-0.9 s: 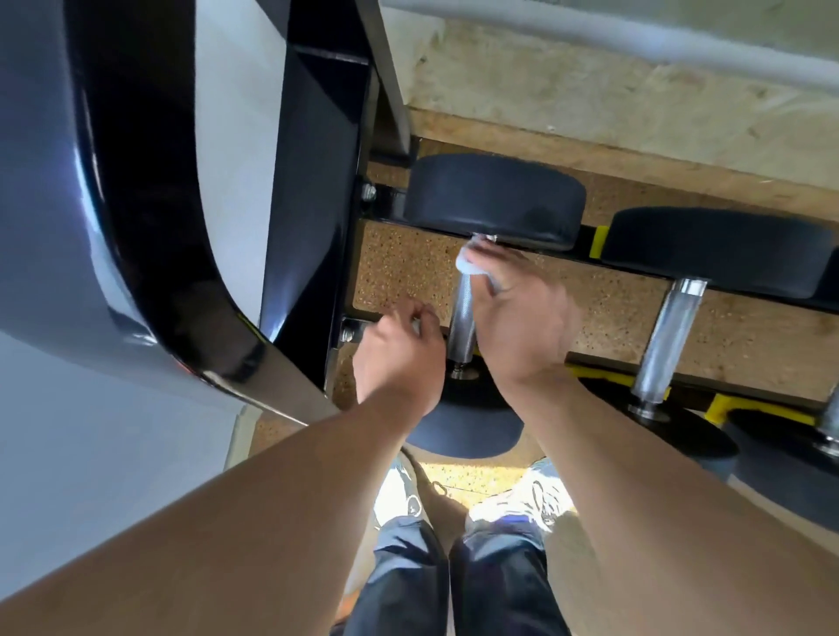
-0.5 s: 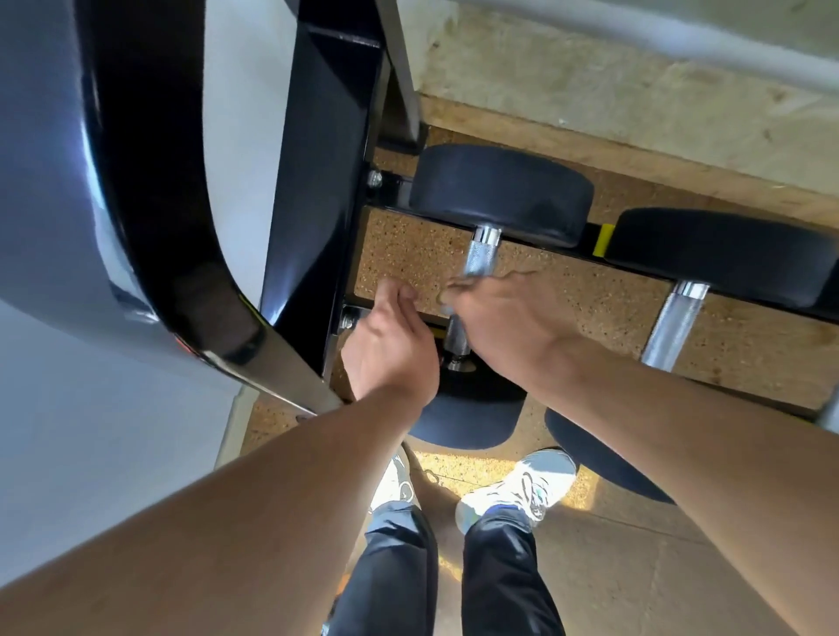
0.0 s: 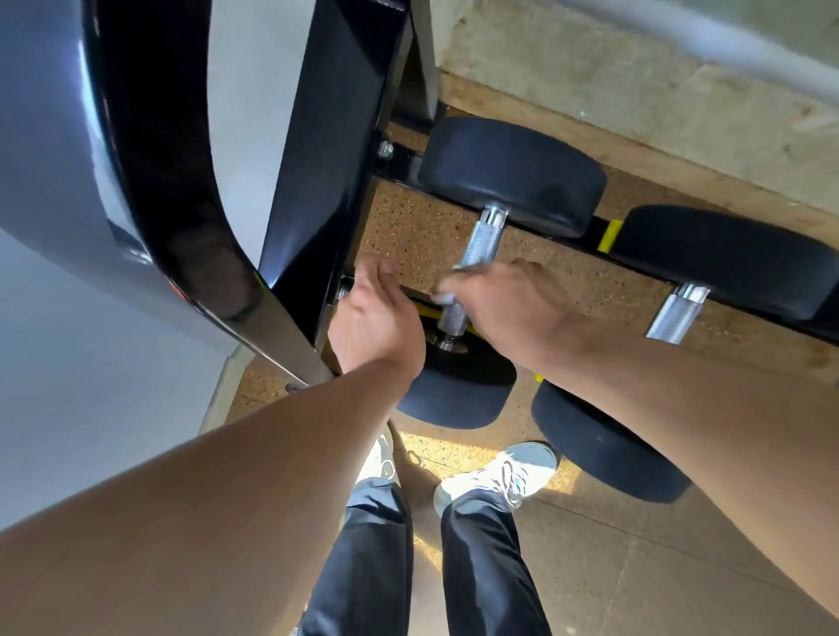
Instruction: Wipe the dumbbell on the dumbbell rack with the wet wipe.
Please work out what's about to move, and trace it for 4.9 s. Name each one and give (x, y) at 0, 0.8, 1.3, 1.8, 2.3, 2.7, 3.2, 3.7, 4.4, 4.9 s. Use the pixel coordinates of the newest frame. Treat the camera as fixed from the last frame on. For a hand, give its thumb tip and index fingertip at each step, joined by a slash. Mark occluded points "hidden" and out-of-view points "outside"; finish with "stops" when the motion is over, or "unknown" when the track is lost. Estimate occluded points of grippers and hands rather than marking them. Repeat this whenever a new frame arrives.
white wet wipe: (443, 295) (442, 349) (440, 341) (511, 232) (449, 317) (458, 306) (469, 293) (479, 282) (452, 239) (476, 241)
left hand: (374, 269)/(390, 267) (380, 270)/(399, 269) (379, 271)/(397, 271) (379, 273)/(401, 272) (385, 272)/(403, 273) (395, 270)/(413, 276) (396, 273)/(415, 277) (413, 273)/(430, 289) stops
right hand: (473, 286)/(435, 286) (453, 338)/(435, 337) (455, 329)/(432, 341) (514, 236)/(507, 228) (465, 310)/(439, 297) (455, 314)/(439, 309) (459, 318)/(429, 317) (492, 314)/(440, 299) (504, 265)/(456, 241) (454, 338)/(432, 345)

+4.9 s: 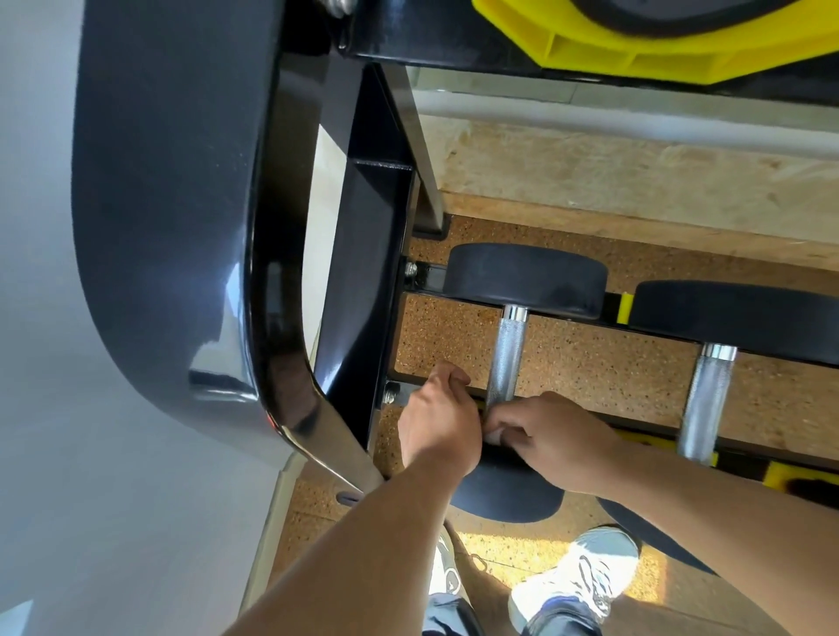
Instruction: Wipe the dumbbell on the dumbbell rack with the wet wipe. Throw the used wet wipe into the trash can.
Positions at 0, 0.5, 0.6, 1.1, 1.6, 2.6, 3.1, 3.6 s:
white wet wipe: (503, 335) (525, 333) (520, 331) (524, 337) (529, 333) (514, 430) (494, 418) outside
left hand: (450, 375)/(468, 381) (448, 375)/(468, 381) (448, 374)/(468, 380) (448, 374)/(468, 381) (448, 375)/(468, 380) (407, 401)/(427, 396) (405, 608)/(416, 610) outside
right hand: (500, 428)/(481, 437) (536, 312)/(537, 308) (531, 311)/(539, 310) (507, 328)/(524, 328) (539, 330)/(543, 315) (522, 430)/(541, 449) (492, 424)/(488, 428) outside

